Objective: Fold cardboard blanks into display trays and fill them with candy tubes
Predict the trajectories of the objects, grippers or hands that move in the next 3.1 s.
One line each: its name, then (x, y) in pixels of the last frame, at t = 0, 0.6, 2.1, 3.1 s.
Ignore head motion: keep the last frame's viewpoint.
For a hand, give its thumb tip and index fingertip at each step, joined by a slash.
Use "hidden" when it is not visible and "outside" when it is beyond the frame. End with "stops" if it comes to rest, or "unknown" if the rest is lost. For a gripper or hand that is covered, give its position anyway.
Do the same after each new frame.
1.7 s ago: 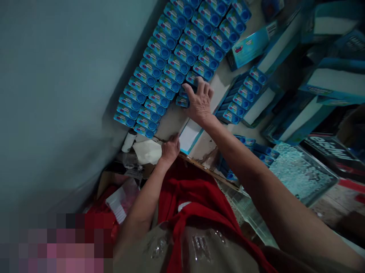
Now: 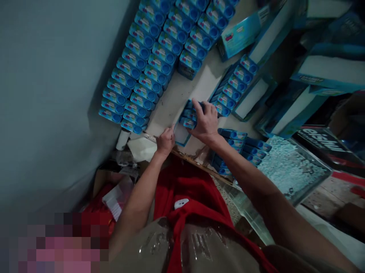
bunch of blue candy packs: (191, 115) (197, 107) stops
bunch of blue candy packs: (194, 52) (189, 52) (191, 132) (191, 123)
left hand: (172, 135)/(174, 126) (174, 136)/(175, 129) (185, 149)/(183, 134) (185, 131)/(181, 119)
right hand: (188, 127)/(193, 101) (177, 73)/(188, 40) (186, 146)/(179, 135) (185, 133)/(178, 118)

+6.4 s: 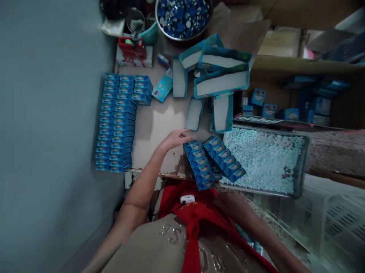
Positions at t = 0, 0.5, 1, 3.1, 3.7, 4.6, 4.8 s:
small blue display tray: (180, 78) (177, 86) (151, 143) (145, 167) (150, 162) (150, 158) (149, 156)
small blue display tray: (194, 114) (191, 111) (169, 126) (153, 144) stops
small blue display tray: hidden hidden hidden hidden (175, 104) (166, 100) (166, 100)
flat blue cardboard blank: (163, 86) (163, 86) (163, 86) (186, 112) hidden hidden hidden
left hand: (192, 137)/(188, 130) (179, 106)/(181, 108) (158, 155)/(161, 153) (144, 171)/(144, 172) (145, 167)/(144, 165) (148, 166)/(148, 162) (162, 157)/(164, 152)

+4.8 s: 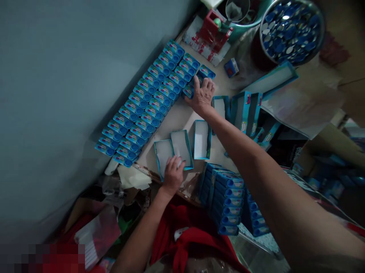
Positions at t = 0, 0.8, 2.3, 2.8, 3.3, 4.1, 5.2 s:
small blue display tray: (220, 109) (219, 121) (218, 127) (218, 127) (217, 117) hidden hidden
bunch of blue candy packs: (194, 88) (225, 103) (230, 102) stops
bunch of blue candy packs: (126, 154) (126, 154) (127, 154) (169, 166) (227, 128) (230, 123) (228, 124)
left hand: (182, 167)/(186, 162) (216, 134)/(217, 134) (127, 157)/(131, 146) (121, 163)/(124, 152) (227, 134)/(224, 118) (232, 116)/(225, 114) (129, 145)/(130, 137)
right hand: (187, 90)/(196, 77) (221, 114)/(225, 91) (127, 159)/(130, 141) (168, 179)/(170, 147) (221, 139)/(225, 121) (231, 132)/(236, 112) (132, 140)/(130, 120)

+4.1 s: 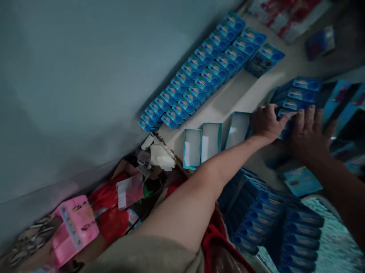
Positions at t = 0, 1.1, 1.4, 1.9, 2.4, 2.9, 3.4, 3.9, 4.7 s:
small blue display tray: (238, 130) (238, 130) (238, 130) (232, 141) (232, 142) (232, 142) (232, 142) (227, 142) (229, 135)
bunch of blue candy packs: (176, 117) (171, 114) (205, 130) (241, 121) (238, 122) (245, 116) stops
bunch of blue candy packs: (192, 100) (192, 100) (192, 100) (192, 100) (192, 100) (190, 101) (191, 114) (238, 148) (242, 145)
left hand: (293, 114)/(281, 108) (161, 124)/(164, 117) (187, 156)/(191, 156) (223, 151)/(220, 152) (217, 149)/(216, 149) (190, 103)/(196, 96) (180, 139)/(185, 138) (227, 155)/(228, 138) (238, 157)/(229, 139)
right hand: (284, 134)/(302, 107) (165, 121)/(167, 101) (198, 142)/(206, 109) (238, 133)/(249, 105) (222, 128)/(233, 103) (185, 111)/(200, 91) (188, 126)/(197, 99) (233, 159)/(235, 137) (236, 156)/(237, 138)

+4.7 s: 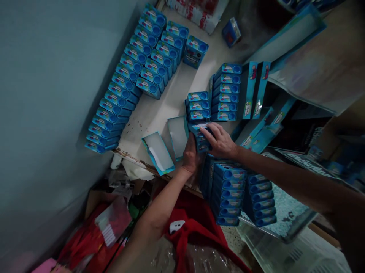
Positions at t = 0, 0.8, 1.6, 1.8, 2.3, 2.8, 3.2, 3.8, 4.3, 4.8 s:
small blue display tray: (158, 153) (158, 153) (134, 164) (112, 157) stops
small blue display tray: (179, 136) (179, 136) (179, 136) (179, 136) (174, 145) stops
small blue display tray: (190, 130) (190, 122) hidden hidden hidden hidden hidden hidden hidden hidden
bunch of blue candy packs: (152, 79) (152, 79) (148, 88) (147, 85) (165, 130) stops
bunch of blue candy packs: (167, 50) (167, 50) (167, 50) (167, 50) (167, 50) (167, 50) (162, 62) (163, 61) (133, 135) (172, 159)
left hand: (204, 148)/(192, 134) (195, 141)/(193, 127) (154, 157)/(143, 149) (177, 162)/(177, 152) (166, 156)/(169, 157) (167, 160)/(166, 152) (147, 155)/(134, 149) (145, 154)/(137, 148) (139, 153)/(140, 144) (154, 167)/(155, 157)
right hand: (201, 147)/(197, 131) (198, 143)/(195, 124) (141, 99)/(145, 75) (138, 85)/(144, 68) (171, 139)/(163, 114) (156, 87)/(166, 47) (154, 67)/(163, 44) (154, 66)/(169, 36) (138, 146)/(125, 110) (172, 171)/(165, 155)

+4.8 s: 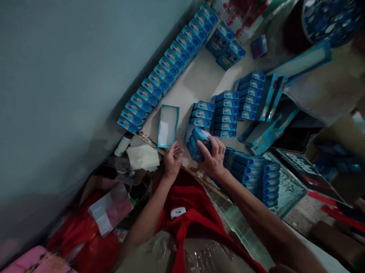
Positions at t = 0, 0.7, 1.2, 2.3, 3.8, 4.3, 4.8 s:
small blue display tray: (190, 135) (190, 130) (191, 125) hidden hidden hidden hidden
bunch of blue candy packs: (199, 143) (201, 136) stops
bunch of blue candy packs: (131, 118) (131, 118) (131, 118) (133, 122) (177, 118) stops
bunch of blue candy packs: (146, 96) (146, 96) (146, 96) (146, 96) (150, 99) (146, 101) (155, 152)
left hand: (181, 149)/(178, 142) (196, 149)/(192, 137) (198, 146)/(198, 132) (130, 110)/(132, 107) (149, 79)/(149, 79) (145, 84)/(146, 87) (129, 135)/(135, 133)
right hand: (196, 156)/(194, 139) (196, 148)/(191, 137) (197, 146)/(193, 138) (131, 133)/(139, 112) (141, 109)/(152, 91) (137, 106)/(145, 85) (154, 163)/(150, 142)

